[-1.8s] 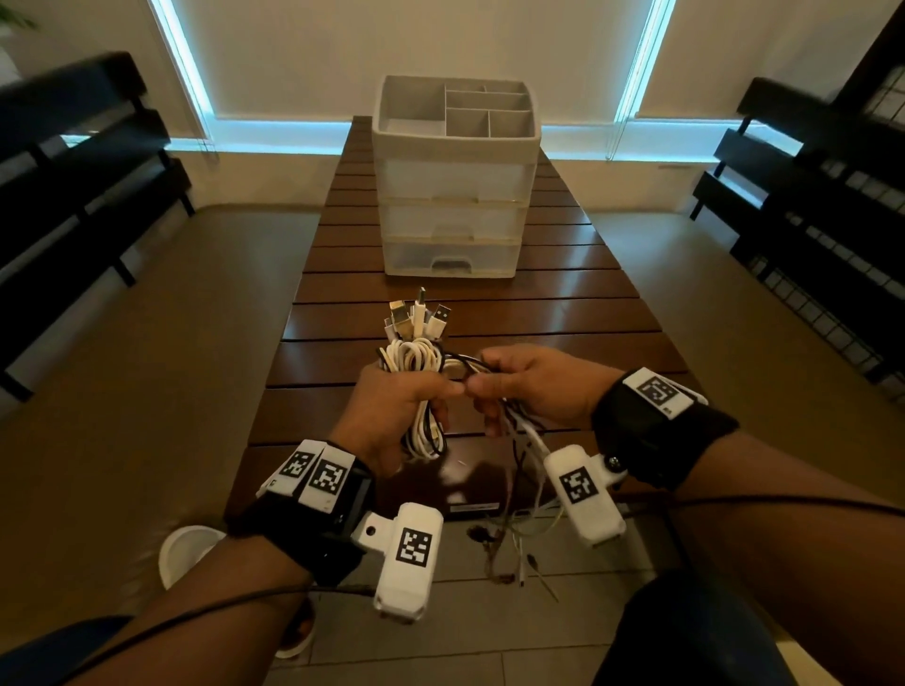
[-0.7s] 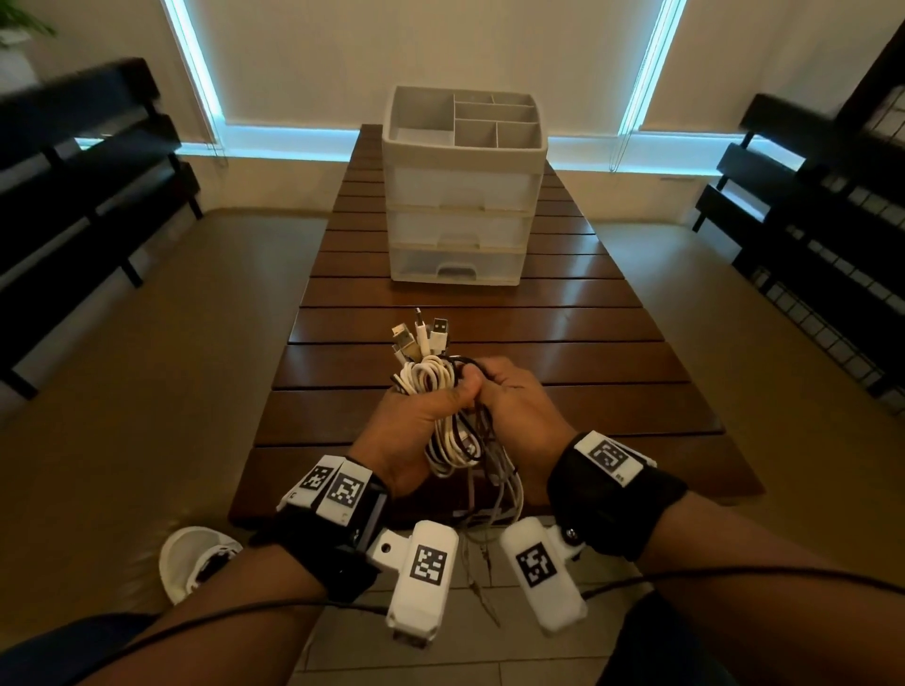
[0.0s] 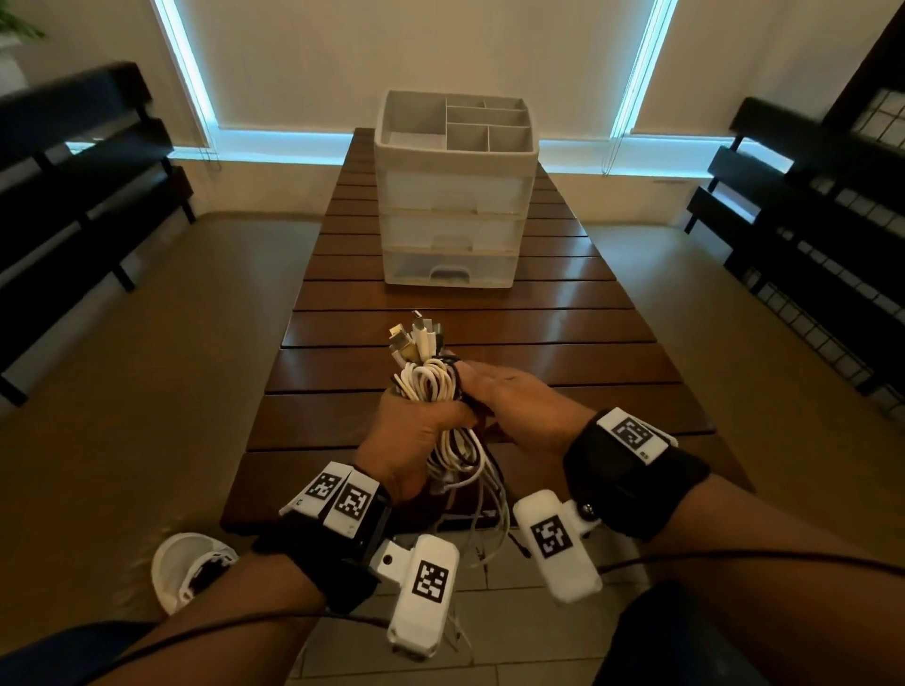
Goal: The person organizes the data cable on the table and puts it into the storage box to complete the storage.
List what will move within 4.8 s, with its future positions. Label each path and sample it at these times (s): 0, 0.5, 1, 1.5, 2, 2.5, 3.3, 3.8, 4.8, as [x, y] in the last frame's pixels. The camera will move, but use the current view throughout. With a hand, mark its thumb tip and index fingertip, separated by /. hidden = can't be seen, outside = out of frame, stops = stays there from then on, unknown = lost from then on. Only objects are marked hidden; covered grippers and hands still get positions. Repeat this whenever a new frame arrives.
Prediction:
bundle of white and black data cables: [440, 407] [419, 387] [415, 389] [405, 384] [406, 385] [407, 386] [421, 404] [440, 425] [462, 427]
left hand: [478, 417]/[474, 381] [458, 389]/[459, 353] [448, 360]/[445, 382] [433, 355]/[429, 375] [431, 356]/[431, 376] [435, 362]/[429, 378] [460, 413]/[449, 418] [474, 453]/[492, 437] [499, 459]/[503, 422]
right hand: [451, 362]/[432, 366] [456, 415]/[438, 419] [450, 439]/[446, 436] [469, 439]/[446, 409] [451, 418]/[463, 411] [451, 437]/[461, 407] [479, 477]/[453, 468] [491, 474]/[482, 452] [494, 449]/[498, 400]

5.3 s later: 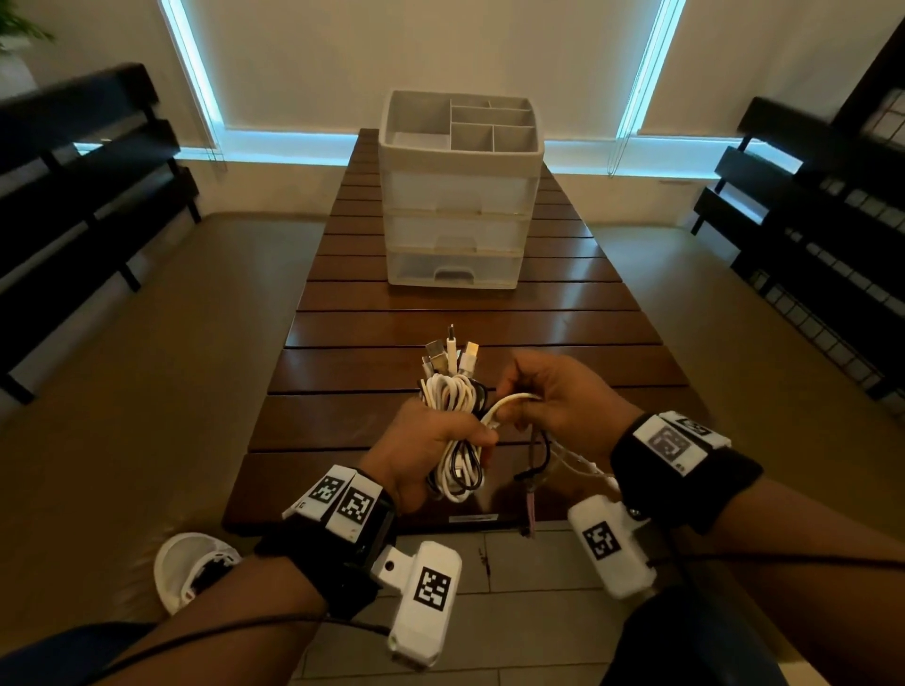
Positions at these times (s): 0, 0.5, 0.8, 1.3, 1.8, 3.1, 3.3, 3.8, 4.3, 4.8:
bundle of white and black data cables: [454, 424] [463, 452] [458, 438] [460, 439] [450, 412] [453, 419] [446, 413] [443, 406] [446, 418] [441, 402]
left hand: [487, 441]/[491, 427] [507, 478]/[508, 460] [499, 459]/[502, 445] [503, 464]/[505, 445] [481, 418]/[479, 409] [490, 437]/[491, 401] [487, 424]/[486, 400] [483, 417]/[479, 395] [485, 432]/[486, 429] [473, 407]/[477, 382]
right hand: [493, 410]/[500, 400] [487, 438]/[506, 406] [494, 397]/[490, 398] [486, 395]/[487, 402] [458, 448]/[480, 369] [483, 401]/[484, 371] [481, 392]/[480, 378] [506, 353]/[486, 414] [514, 373]/[503, 435] [481, 362]/[475, 382]

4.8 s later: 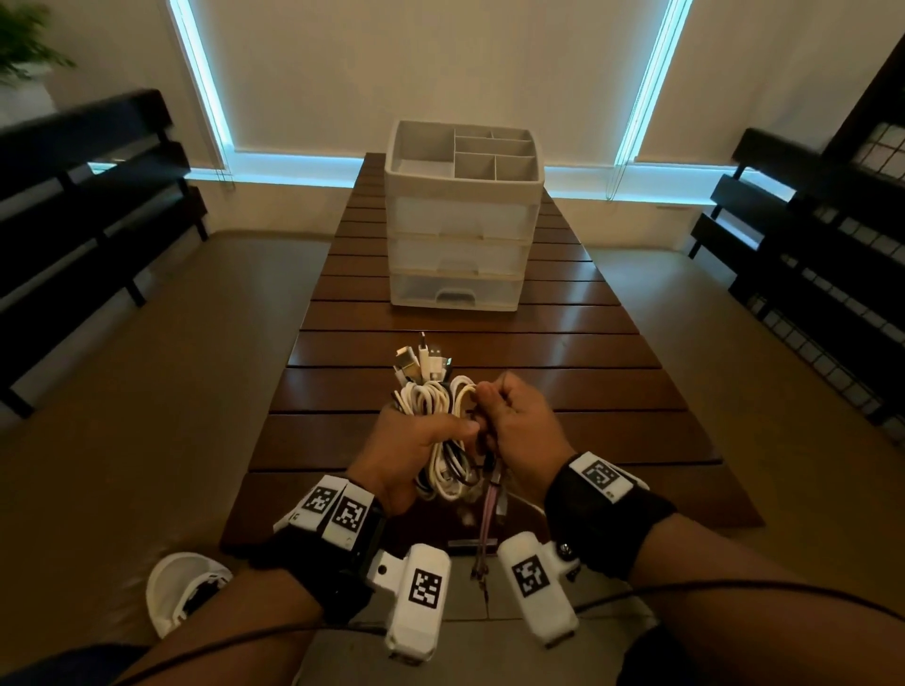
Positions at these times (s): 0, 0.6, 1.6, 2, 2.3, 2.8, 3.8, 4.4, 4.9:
bundle of white and black data cables: [441, 424] [445, 424] [458, 434] [432, 412] [425, 409] [424, 403] [423, 403] [429, 409] [451, 430]
left hand: [473, 430]/[477, 405] [482, 436]/[481, 404] [491, 455]/[497, 427] [469, 419]/[467, 389] [459, 408]/[453, 383] [460, 407]/[451, 383] [451, 407]/[447, 394] [457, 421]/[457, 407] [476, 454]/[482, 436]
right hand: [482, 385]/[475, 405] [470, 391]/[470, 412] [468, 404]/[472, 404] [471, 424]/[472, 395] [471, 430]/[480, 428] [467, 479]/[456, 454] [469, 497]/[475, 464] [497, 463]/[505, 465] [496, 455]/[499, 434]

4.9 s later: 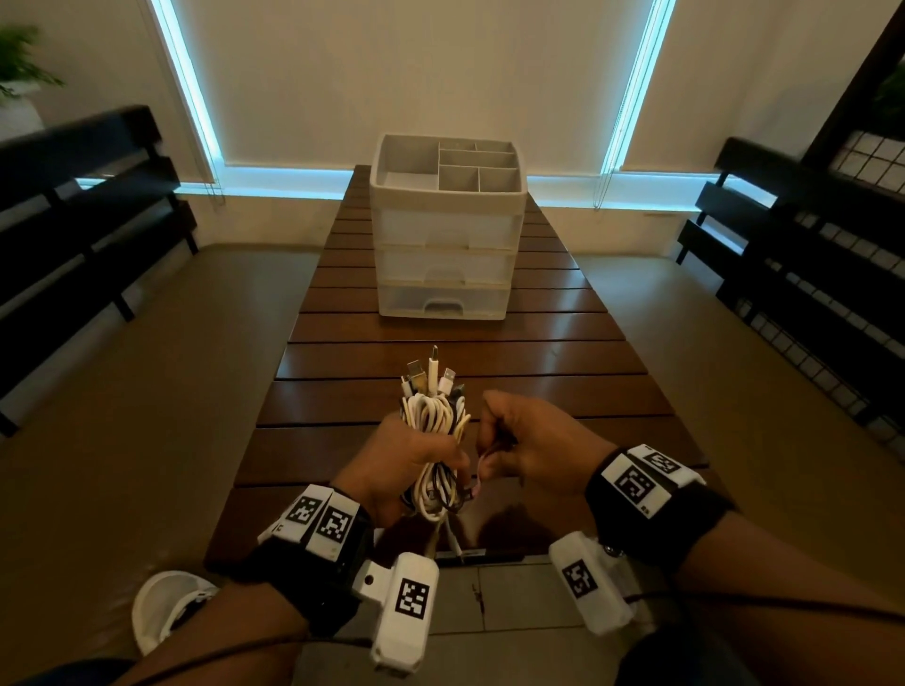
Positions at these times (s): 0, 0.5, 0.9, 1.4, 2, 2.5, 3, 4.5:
bundle of white and black data cables: [436, 441] [400, 406] [400, 410] [435, 442] [440, 448] [441, 447] [423, 435] [432, 446]
left hand: [461, 465]/[467, 446] [431, 405]/[429, 394] [430, 412]/[433, 402] [462, 466]/[467, 448] [471, 472]/[476, 452] [466, 472]/[471, 452] [454, 442]/[458, 436] [462, 458]/[467, 443]
right hand: [481, 465]/[483, 444] [458, 476]/[472, 452] [441, 483]/[451, 458] [473, 479]/[464, 468] [470, 471]/[467, 441] [467, 455]/[477, 438] [472, 416]/[487, 415] [457, 430]/[457, 430]

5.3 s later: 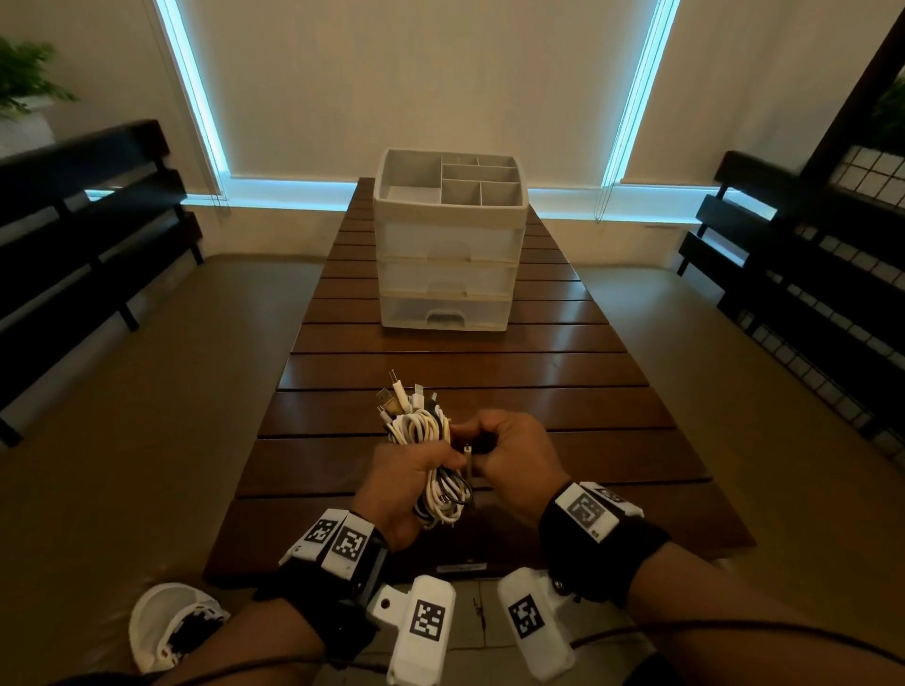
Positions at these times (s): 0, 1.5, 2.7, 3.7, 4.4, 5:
bundle of white and black data cables: [430, 454] [403, 420] [396, 296] [363, 371] [347, 389] [334, 426]
white plastic storage box with drawers: [448, 242] [448, 242] [446, 239] [482, 328] [471, 335] [469, 337]
translucent plastic drawer: [448, 242] [448, 242] [448, 242] [448, 242] [464, 374] [465, 388]
left hand: [476, 466]/[467, 444] [444, 423]/[437, 423] [425, 284]/[423, 293] [406, 361]/[404, 369] [395, 383]/[370, 372] [380, 425]/[363, 412]
right hand: [458, 457]/[448, 436] [479, 415]/[459, 404] [520, 201]/[515, 209] [577, 292]/[581, 347] [565, 303]/[572, 345] [568, 278]/[560, 321]

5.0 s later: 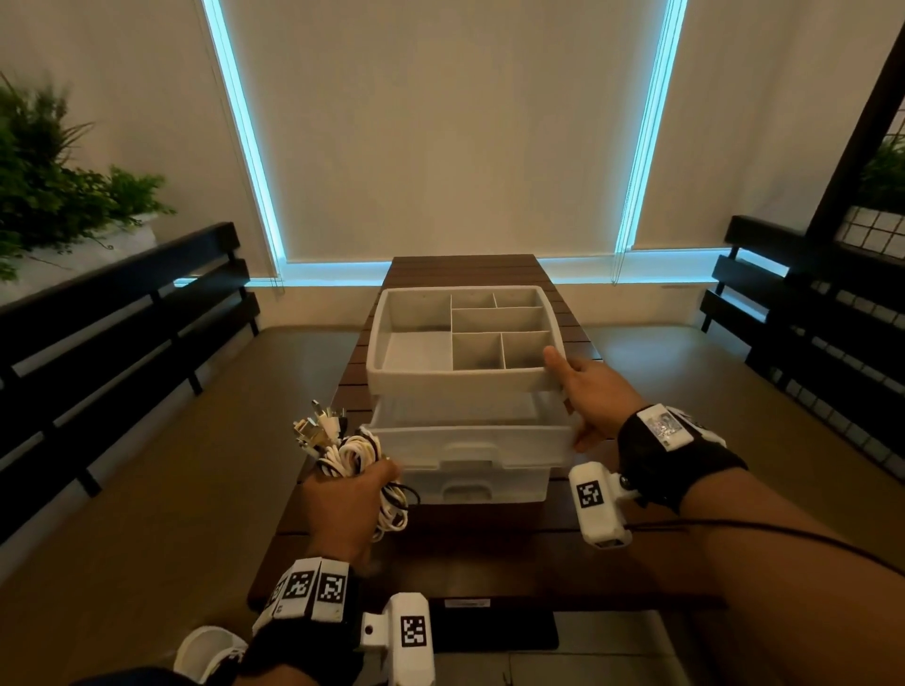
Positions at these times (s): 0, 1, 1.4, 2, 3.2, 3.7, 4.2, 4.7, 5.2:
bundle of white and black data cables: [358, 465] [484, 398] [490, 415] [485, 426] [467, 429] [462, 417] [469, 402] [470, 397] hidden
translucent plastic drawer: [467, 436] [473, 451] [473, 451] [473, 451] [473, 451] [468, 444] [471, 430] [467, 423] [466, 409]
left hand: [395, 465]/[381, 455] [479, 430]/[479, 404] [466, 424]/[482, 411] [469, 436]/[483, 419] [457, 497]/[478, 415] [451, 462]/[448, 419] [445, 448]/[445, 415] [436, 435]/[447, 393] [441, 414]/[434, 398]
right hand: [542, 343]/[545, 378] [543, 404]/[546, 375] [544, 402]/[547, 377] [526, 382]/[561, 332] [488, 435]/[531, 324] [488, 428]/[530, 324] [482, 413]/[526, 323] [488, 399]/[523, 323] [504, 414]/[522, 324]

